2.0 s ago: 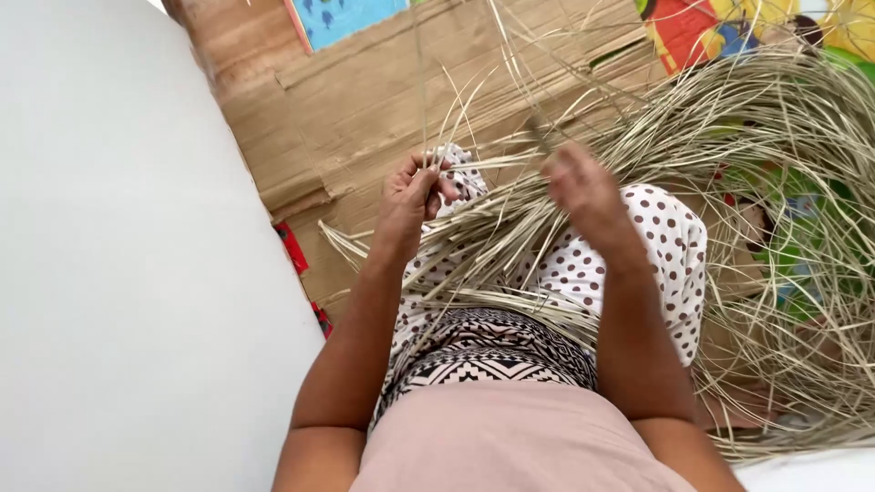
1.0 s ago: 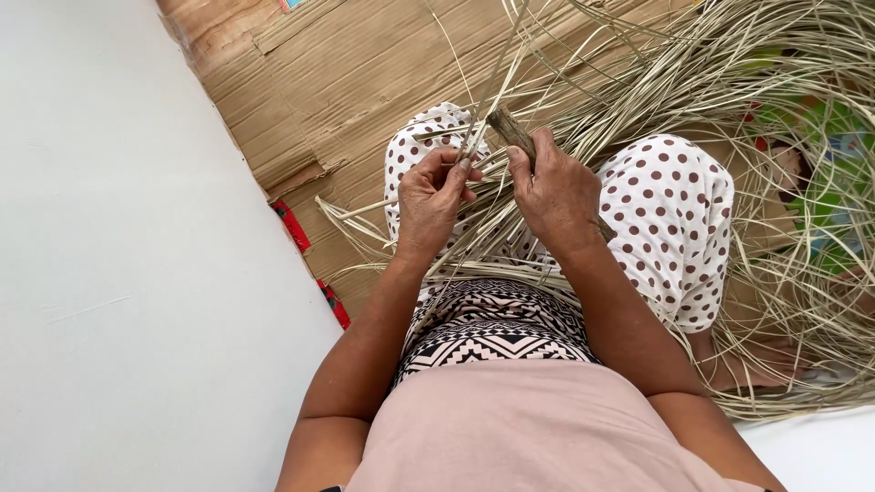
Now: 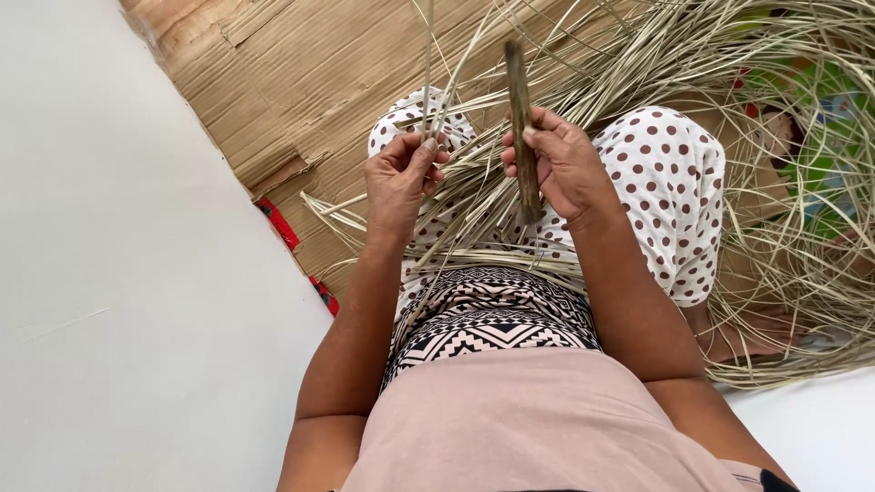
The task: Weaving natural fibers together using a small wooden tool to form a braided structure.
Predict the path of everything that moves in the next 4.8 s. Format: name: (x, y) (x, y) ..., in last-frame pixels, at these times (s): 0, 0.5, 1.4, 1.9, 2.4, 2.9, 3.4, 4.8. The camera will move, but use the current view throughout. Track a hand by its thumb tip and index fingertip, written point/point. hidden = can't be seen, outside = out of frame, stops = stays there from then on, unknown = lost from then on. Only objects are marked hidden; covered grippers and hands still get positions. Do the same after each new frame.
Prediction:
flat wooden scraping stick: (524, 133) (526, 121) (483, 152) (466, 159) (483, 178) (532, 160) (518, 139) (582, 123)
single dried fiber strand: (425, 130) (433, 134) (472, 152) (463, 148) (465, 152) (462, 144) (441, 158) (512, 126)
left hand: (431, 140)/(437, 138) (436, 147)/(433, 139) (466, 156)/(468, 153) (444, 126)/(448, 158) (447, 123)/(449, 159) (384, 141)/(383, 179) (332, 137)/(309, 125) (448, 152)/(446, 132)
right hand: (528, 131)/(515, 111) (531, 125)/(528, 108) (477, 146)/(484, 176) (462, 150)/(460, 172) (490, 146)/(490, 180) (545, 131)/(537, 168) (525, 129)/(516, 165) (597, 111)/(578, 151)

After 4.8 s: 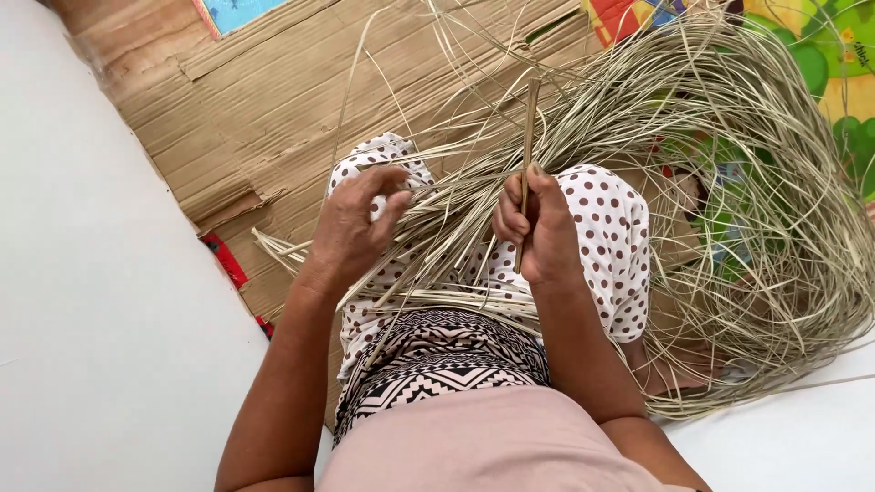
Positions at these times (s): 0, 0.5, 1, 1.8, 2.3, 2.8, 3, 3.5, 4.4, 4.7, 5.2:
flat wooden scraping stick: (526, 175) (484, 188) (515, 168) (449, 189) (490, 155) (522, 148) (512, 152) (517, 174) (456, 187) (503, 176) (471, 172)
single dried fiber strand: (465, 175) (479, 189) (453, 178) (436, 183) (437, 191) (426, 190) (456, 157) (434, 180) (446, 189) (450, 182) (463, 183)
left hand: (406, 197)/(405, 179) (470, 192)/(478, 204) (404, 196)/(412, 207) (420, 186)/(434, 189) (399, 221)/(403, 228) (346, 237)/(357, 232) (440, 196)/(413, 148) (418, 175)/(433, 182) (440, 197)/(452, 205) (407, 201)/(419, 210) (463, 189)/(470, 180)
right hand: (538, 165)/(523, 200) (496, 182)/(488, 218) (528, 158)/(520, 193) (457, 193)/(436, 158) (486, 161)/(476, 126) (517, 147)/(504, 114) (508, 155)/(495, 117) (512, 179)/(498, 153) (453, 181)/(457, 208) (510, 156)/(503, 186) (473, 171)/(458, 186)

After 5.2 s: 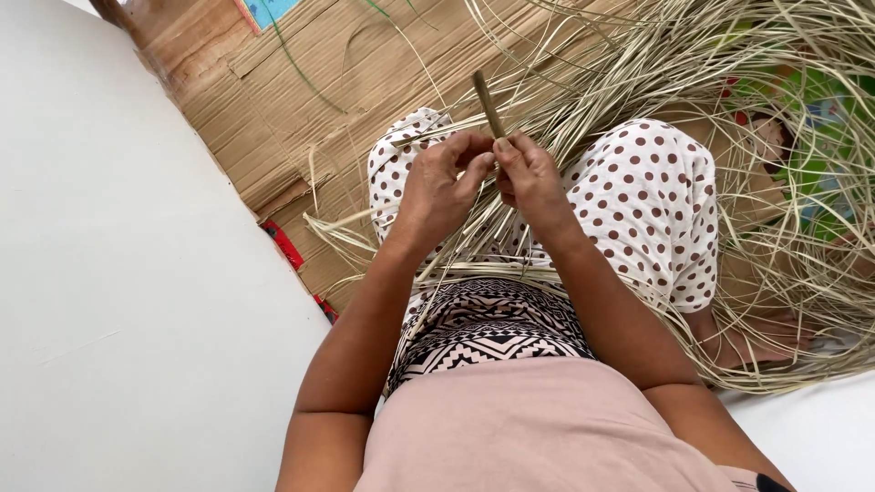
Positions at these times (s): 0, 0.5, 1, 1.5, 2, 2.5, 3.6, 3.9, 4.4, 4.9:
flat wooden scraping stick: (502, 141) (506, 163) (558, 135) (518, 174) (483, 178) (571, 108) (503, 166) (539, 147) (480, 151) (488, 178)
single dried fiber strand: (494, 153) (489, 160) (484, 157) (425, 153) (466, 175) (493, 155) (464, 166) (452, 162) (470, 158) (468, 170)
left hand: (492, 159)/(500, 149) (480, 165)/(489, 172) (431, 196)/(440, 202) (417, 159)/(429, 163) (462, 177)/(473, 179) (445, 195)/(448, 198) (437, 185)/(444, 188) (389, 195)/(396, 198) (465, 162)/(473, 162) (458, 179)/(462, 186)
right hand: (503, 140)/(489, 156) (513, 142)/(503, 170) (566, 115)/(554, 142) (511, 174)/(503, 183) (488, 178)/(464, 148) (571, 97)/(562, 67) (504, 142)/(509, 176) (550, 124)/(541, 157) (482, 150)/(475, 174) (490, 155)/(492, 187)

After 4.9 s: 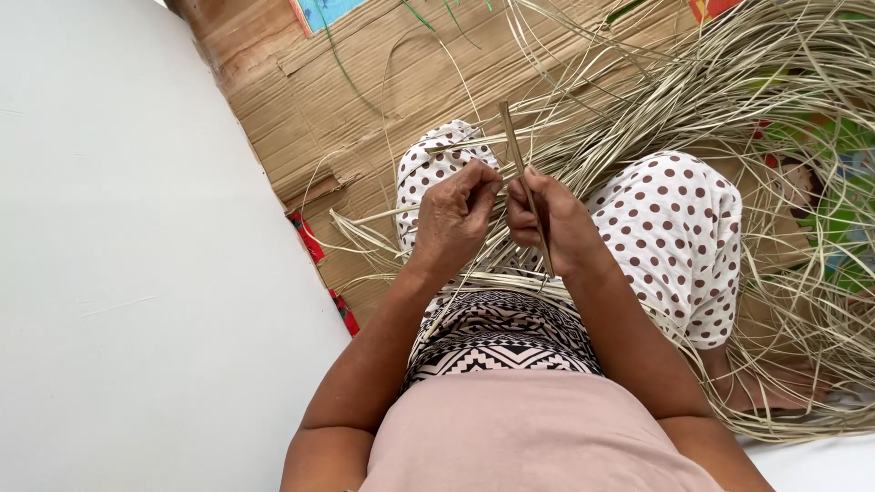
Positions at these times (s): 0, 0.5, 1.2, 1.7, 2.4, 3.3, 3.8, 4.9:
flat wooden scraping stick: (526, 189) (523, 173) (525, 181) (526, 191) (516, 190) (528, 169) (550, 175) (560, 172)
single dried fiber strand: (509, 178) (513, 179) (499, 148) (500, 136) (467, 76) (517, 166) (520, 163) (518, 182)
left hand: (498, 185)/(502, 192) (504, 186)/(509, 183) (499, 160)/(501, 150) (503, 148)/(503, 139) (468, 79)/(476, 74) (506, 170)/(515, 171) (491, 178)/(502, 182) (507, 190)/(514, 193)
right hand: (531, 166)/(529, 197) (521, 171)/(517, 197) (500, 173)/(493, 185) (498, 182)/(498, 199) (496, 192)/(497, 190) (526, 166)/(517, 190) (558, 148)/(557, 191) (534, 159)/(524, 161)

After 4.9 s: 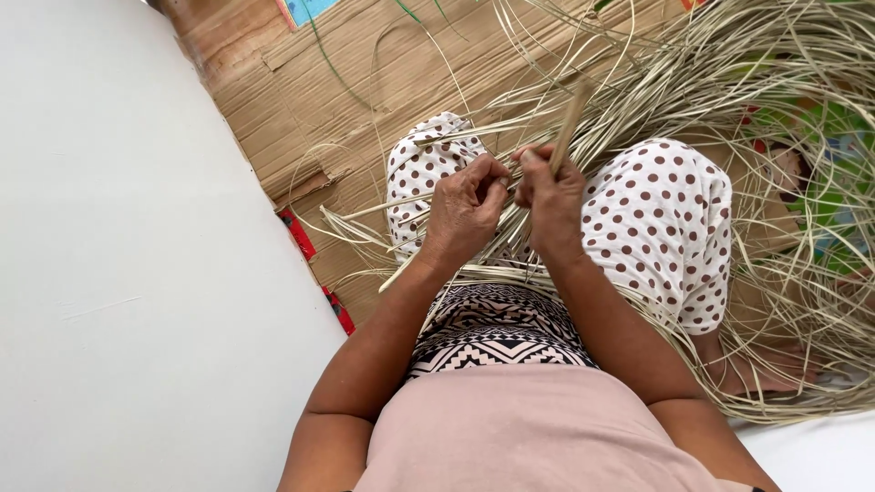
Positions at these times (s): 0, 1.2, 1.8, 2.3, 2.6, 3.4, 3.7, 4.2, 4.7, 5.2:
flat wooden scraping stick: (555, 164) (626, 125) (531, 174) (510, 206) (481, 239) (643, 124) (656, 143) (726, 115) (537, 172) (540, 195)
single dried fiber strand: (513, 175) (558, 164) (502, 142) (499, 113) (483, 96) (568, 141) (576, 151) (563, 144) (522, 173) (513, 179)
left hand: (502, 183)/(509, 186) (531, 181)/(540, 179) (505, 154)/(504, 144) (499, 117)/(500, 113) (482, 94)/(479, 90) (541, 158)/(552, 162) (542, 167)/(552, 173) (484, 181)/(493, 178) (509, 178)/(517, 180) (490, 190)/(502, 193)
right hand: (529, 151)/(519, 154) (598, 113)/(580, 113) (508, 174)/(500, 180) (490, 206)/(493, 218) (464, 243)/(478, 253) (619, 113)/(588, 118) (626, 114)/(610, 130) (700, 87)/(687, 98) (534, 172)/(529, 192) (540, 162)/(542, 199)

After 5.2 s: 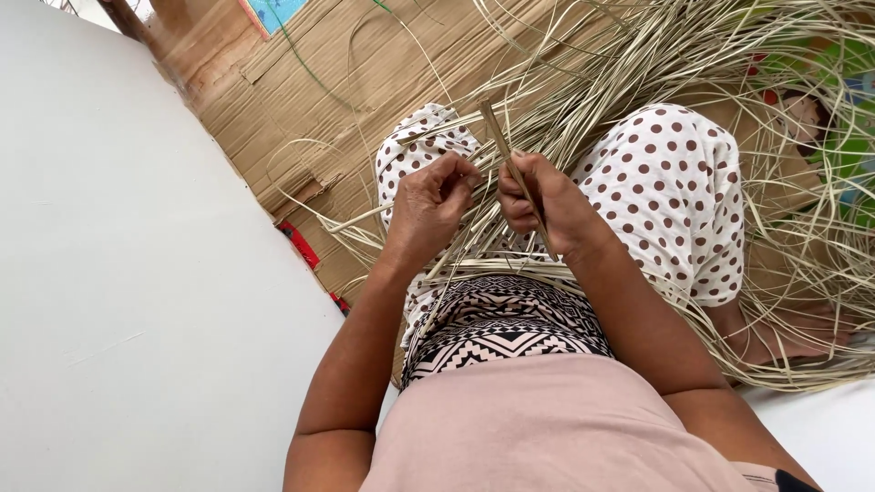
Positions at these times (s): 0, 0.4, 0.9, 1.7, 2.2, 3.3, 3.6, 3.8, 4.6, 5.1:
flat wooden scraping stick: (520, 180) (533, 174) (495, 163) (524, 178) (494, 178) (566, 168) (488, 182) (493, 166) (494, 168) (518, 138)
single dried fiber strand: (489, 167) (469, 175) (484, 167) (478, 177) (486, 175) (419, 163) (458, 165) (456, 166) (473, 148) (465, 161)
left hand: (468, 182)/(479, 183) (426, 203)/(432, 200) (478, 171)/(484, 170) (441, 201)/(443, 206) (481, 182)/(486, 188) (409, 170)/(416, 173) (449, 172)/(457, 176) (439, 183)/(446, 184) (464, 153)/(472, 152) (426, 198)/(435, 200)
right hand: (514, 147)/(523, 184) (532, 143)/(535, 181) (488, 161)/(493, 198) (525, 149)/(527, 187) (495, 172)/(505, 204) (553, 151)/(532, 162) (491, 181)/(462, 140) (493, 165)/(469, 135) (496, 169)/(476, 135) (509, 136)/(499, 98)

